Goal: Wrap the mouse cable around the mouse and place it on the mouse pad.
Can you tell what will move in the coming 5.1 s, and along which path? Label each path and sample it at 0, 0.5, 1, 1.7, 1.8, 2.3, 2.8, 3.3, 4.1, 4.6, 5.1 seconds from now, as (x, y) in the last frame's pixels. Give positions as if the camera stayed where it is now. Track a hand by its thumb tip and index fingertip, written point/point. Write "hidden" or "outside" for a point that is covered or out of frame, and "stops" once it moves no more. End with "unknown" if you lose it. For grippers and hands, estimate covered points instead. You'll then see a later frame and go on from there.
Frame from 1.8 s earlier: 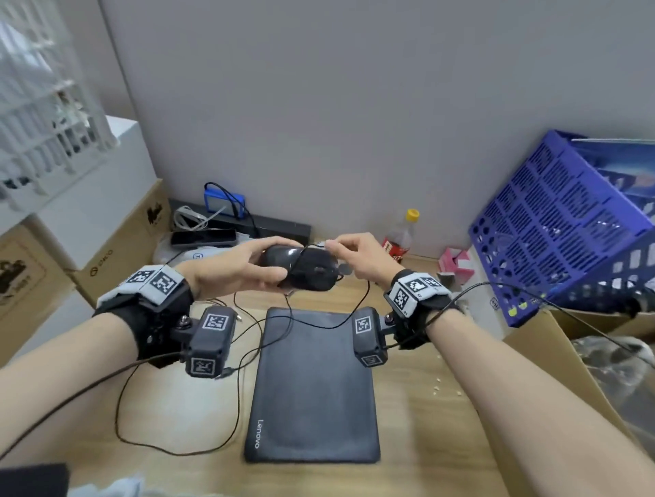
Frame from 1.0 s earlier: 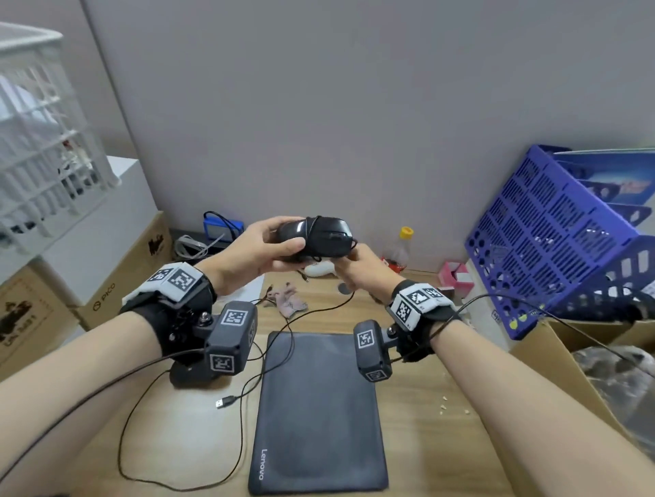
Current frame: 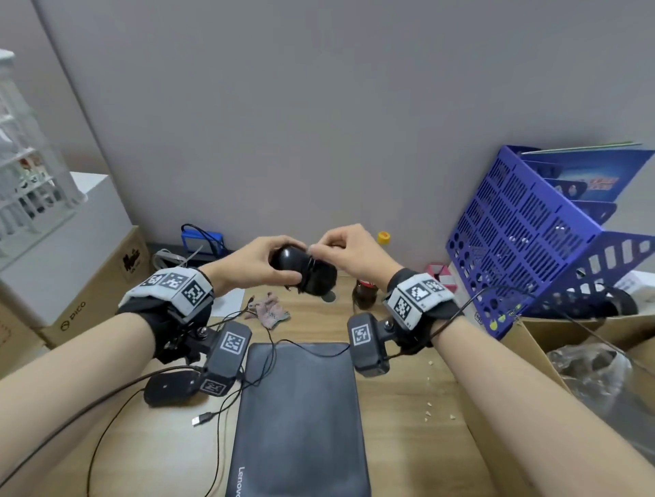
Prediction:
black wired mouse: (304, 270) (295, 249) (311, 246) (318, 259) (327, 278) (326, 262) (320, 301) (304, 356) (308, 358) (280, 347) (280, 347)
black wired mouse: (173, 387) (173, 387) (173, 387) (173, 387) (173, 387) (173, 387) (173, 387) (173, 387) (173, 387) (182, 383) (165, 352)
left hand: (300, 276)/(307, 250) (299, 260)/(295, 235) (312, 252)/(305, 231) (318, 267)/(317, 248) (321, 283)/(326, 264) (317, 257)/(327, 259) (326, 318)/(310, 305) (303, 366)/(305, 365) (300, 371)/(298, 369) (190, 389)/(202, 364) (153, 347)/(179, 346)
right hand: (309, 247)/(313, 259) (310, 268)/(314, 287) (319, 274)/(315, 293) (321, 277)/(326, 294) (322, 278)/(333, 288) (341, 270)/(333, 271) (323, 309)/(322, 314) (310, 369)/(310, 367) (309, 368)/(330, 355) (280, 338)/(280, 344) (226, 356)/(222, 363)

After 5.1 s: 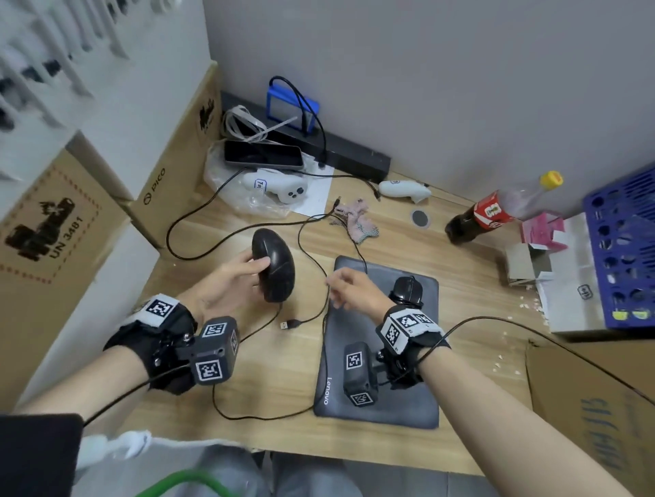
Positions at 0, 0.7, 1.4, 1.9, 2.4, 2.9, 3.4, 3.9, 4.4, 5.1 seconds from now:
black wired mouse: (273, 264) (269, 242) (279, 246) (280, 247) (255, 256) (213, 261) (194, 251) (201, 248) (286, 223) (357, 282)
small pink cloth: (356, 219) (356, 219) (353, 218) (368, 211) (283, 238) (211, 241) (267, 229) (186, 381) stops
left hand: (274, 266)/(283, 257) (264, 277)/(269, 232) (281, 268)/(282, 239) (282, 264)/(282, 242) (269, 263)/(266, 242) (231, 263)/(233, 243) (188, 276)/(200, 249) (202, 259)/(209, 246) (287, 230)/(296, 229) (350, 278)/(358, 265)
right hand: (330, 278)/(329, 287) (317, 233)/(303, 237) (360, 226)/(358, 217) (373, 203)/(374, 202) (271, 231)/(274, 233) (206, 240)/(204, 242) (277, 215)/(281, 219) (269, 232)/(259, 253) (283, 248)/(279, 270) (366, 247)/(360, 254)

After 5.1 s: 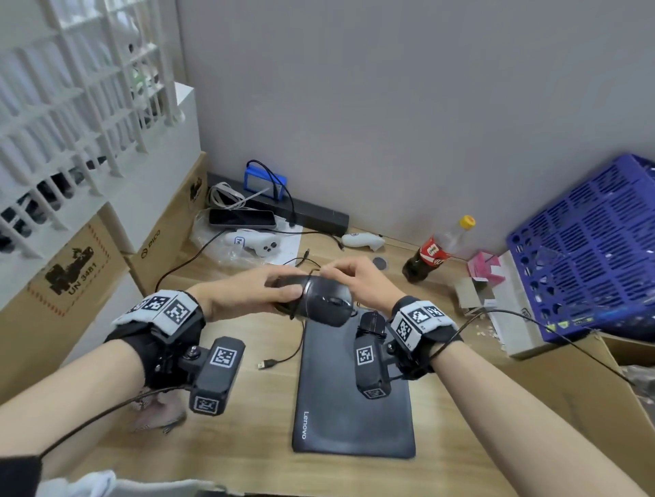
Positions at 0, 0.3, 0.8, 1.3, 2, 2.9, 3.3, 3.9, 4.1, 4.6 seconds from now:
black wired mouse: (315, 298) (302, 269) (388, 275) (412, 270) (446, 210) (423, 204) (454, 132) (436, 218) (451, 190) (398, 228)
left hand: (308, 293)/(317, 288) (306, 253)/(300, 256) (384, 268)/(380, 257) (416, 263)/(408, 244) (454, 202)/(455, 183) (430, 192)/(435, 174) (451, 121)/(441, 105) (435, 207)/(433, 192) (478, 193)/(449, 167) (403, 223)/(400, 189)
right hand: (322, 274)/(318, 280) (324, 303)/(318, 319) (374, 295)/(366, 309) (409, 237)/(415, 255) (458, 159)/(468, 168) (455, 171)/(458, 176) (447, 168)/(425, 194) (467, 177)/(459, 193) (459, 191)/(458, 199) (403, 233)/(389, 237)

